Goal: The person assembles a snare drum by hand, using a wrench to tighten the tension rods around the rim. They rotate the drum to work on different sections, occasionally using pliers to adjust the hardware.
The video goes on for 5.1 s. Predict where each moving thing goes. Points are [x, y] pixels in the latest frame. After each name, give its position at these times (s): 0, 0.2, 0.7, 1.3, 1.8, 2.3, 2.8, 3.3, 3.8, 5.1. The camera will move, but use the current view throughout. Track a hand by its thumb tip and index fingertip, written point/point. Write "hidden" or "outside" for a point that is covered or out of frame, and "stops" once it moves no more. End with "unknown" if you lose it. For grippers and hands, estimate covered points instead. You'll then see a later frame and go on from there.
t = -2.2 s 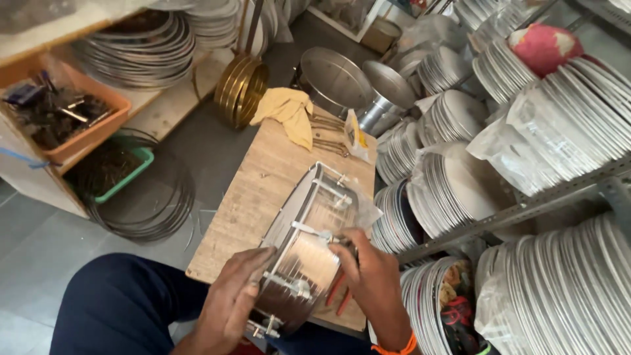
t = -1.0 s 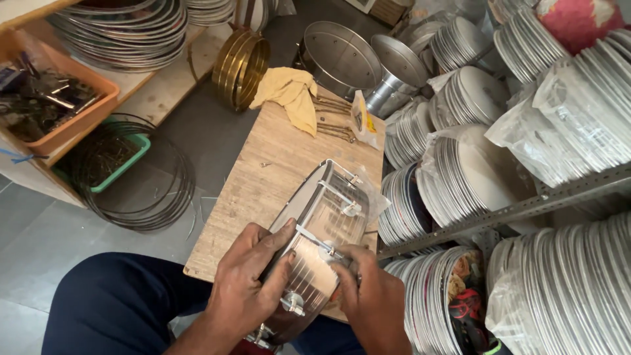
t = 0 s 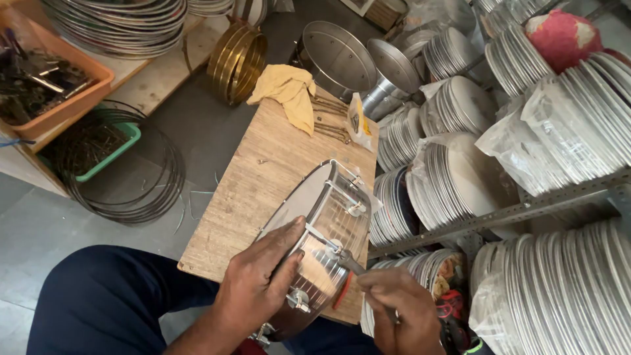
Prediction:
steel wrench: [367, 278] [337, 300] [395, 250] [371, 229] [347, 303] [400, 255] [380, 253] [385, 270] [385, 242] [393, 234]
right hand: [370, 292]/[384, 290] [329, 312]/[337, 312] [413, 243]/[429, 222] [394, 206]/[390, 190] [334, 311]/[337, 311] [415, 249]/[424, 229] [380, 236]/[378, 222] [389, 272]/[398, 260] [391, 231]/[393, 220] [410, 212]/[403, 193]

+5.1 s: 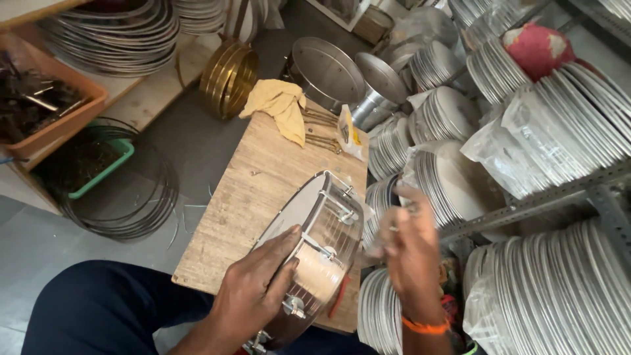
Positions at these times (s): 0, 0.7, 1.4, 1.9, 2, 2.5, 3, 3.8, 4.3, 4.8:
steel wrench: [386, 232] [349, 264] [336, 265] [342, 264] [357, 271] [379, 291] [329, 308] [358, 282] [361, 223] [377, 283]
left hand: [293, 262]/[295, 231] [260, 310]/[267, 294] [290, 266]/[293, 233] [289, 265]/[292, 230] [290, 265]/[288, 228] [292, 265]/[287, 240] [294, 268]/[287, 241] [284, 263]/[284, 231] [287, 260]/[287, 229] [288, 260]/[288, 228]
right hand: [401, 210]/[395, 192] [335, 267]/[346, 252] [334, 275]/[341, 262] [333, 271]/[338, 258] [349, 278]/[354, 256] [383, 302]/[399, 287] [308, 320]/[309, 318] [362, 290]/[372, 282] [375, 208]/[375, 187] [388, 289]/[399, 278]

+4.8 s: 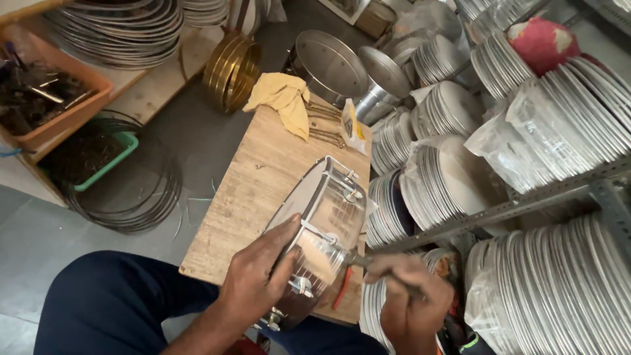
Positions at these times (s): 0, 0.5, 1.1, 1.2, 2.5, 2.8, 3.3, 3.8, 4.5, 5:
metal snare drum: [313, 243] [312, 240] [310, 241] [308, 242] [313, 242] [314, 241] [307, 248] [311, 258] [331, 250] [323, 245]
steel wrench: [383, 271] [328, 293] [389, 249] [372, 269] [356, 262] [349, 263] [391, 234] [366, 261] [380, 283] [381, 261]
left hand: [296, 252]/[296, 221] [295, 255]/[298, 223] [294, 253]/[295, 224] [294, 254]/[297, 223] [294, 252]/[296, 222] [294, 256]/[298, 224] [272, 280]/[271, 245] [267, 325]/[269, 286] [305, 261]/[307, 225] [296, 257]/[297, 219]
right hand: [393, 277]/[403, 266] [297, 321]/[296, 314] [404, 251]/[415, 234] [379, 275]/[383, 269] [358, 284]/[366, 277] [357, 273]/[348, 271] [399, 211]/[394, 196] [358, 265]/[354, 243] [352, 275]/[370, 256] [374, 265]/[381, 247]

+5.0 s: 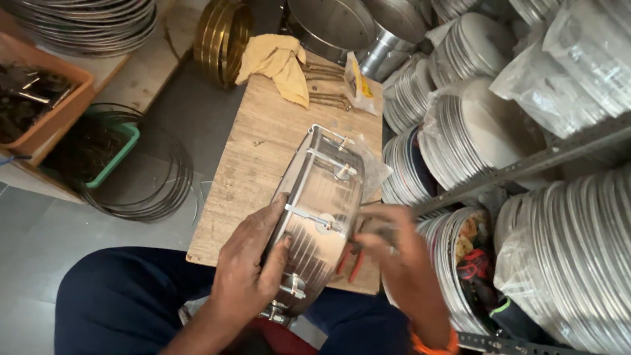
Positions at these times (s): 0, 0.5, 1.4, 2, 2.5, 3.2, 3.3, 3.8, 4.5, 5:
steel wrench: [378, 231] [375, 253] [403, 223] [360, 196] [352, 245] [417, 209] [397, 224] [356, 246] [424, 273] [395, 268]
left hand: [284, 238]/[279, 198] [287, 235]/[281, 197] [292, 236]/[286, 199] [291, 239]/[287, 201] [290, 239]/[287, 201] [290, 237]/[285, 200] [290, 235]/[284, 198] [315, 194]/[310, 160] [289, 240]/[293, 191] [307, 229]/[305, 195]
right hand: [371, 236]/[377, 216] [372, 260]/[380, 250] [417, 218]/[431, 201] [375, 172]/[369, 159] [348, 272]/[349, 269] [413, 184]/[410, 165] [399, 207]/[396, 186] [351, 256]/[353, 222] [438, 277]/[457, 251] [401, 272]/[408, 264]

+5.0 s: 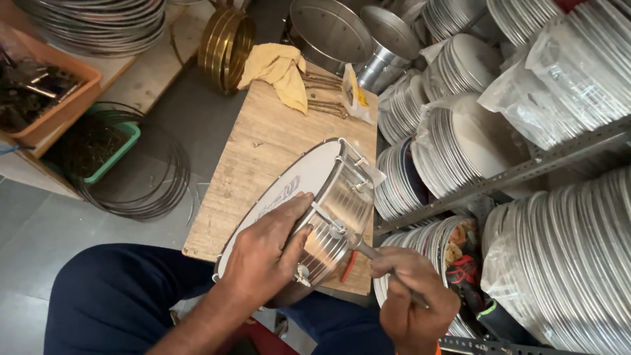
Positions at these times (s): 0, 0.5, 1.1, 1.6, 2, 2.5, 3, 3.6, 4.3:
steel wrench: [388, 269] [343, 271] [389, 251] [345, 266] [333, 268] [383, 218] [348, 265] [355, 239] [356, 248]
left hand: [305, 229]/[305, 196] [304, 227]/[304, 197] [300, 227]/[296, 200] stops
right hand: [395, 274]/[401, 266] [330, 282]/[328, 281] [399, 255]/[411, 239] [330, 287]/[329, 288] [311, 286]/[306, 293] [403, 206]/[406, 188] [332, 283]/[333, 286] [364, 240]/[358, 247] [371, 263]/[374, 255]

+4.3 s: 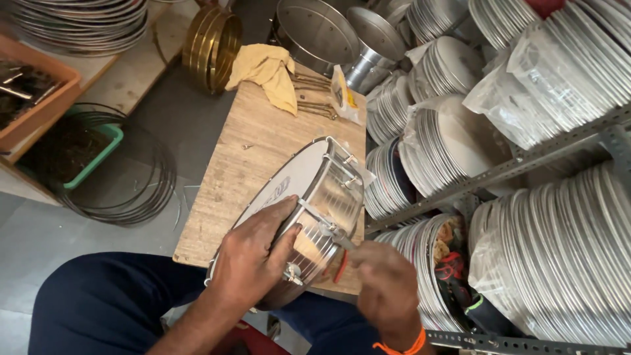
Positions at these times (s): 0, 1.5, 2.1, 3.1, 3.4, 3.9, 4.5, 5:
metal snare drum: [290, 222] [312, 241] [314, 245] [304, 253] [304, 257] [305, 252] [303, 257] [305, 252]
steel wrench: [355, 250] [428, 237] [379, 246] [367, 263] [386, 230] [370, 262] [394, 213] [358, 249]
left hand: [293, 229]/[289, 202] [316, 216]/[316, 175] [320, 238]/[321, 192] [305, 255]/[308, 206] [305, 259]/[310, 211] [305, 255]/[309, 206] [303, 265]/[306, 216] [285, 260]/[286, 217]
right hand: [370, 265]/[374, 257] [439, 234]/[442, 217] [384, 263]/[389, 262] [368, 287]/[374, 284] [398, 219]/[389, 211] [389, 282]/[395, 278] [407, 192]/[397, 178] [341, 258]/[342, 233]

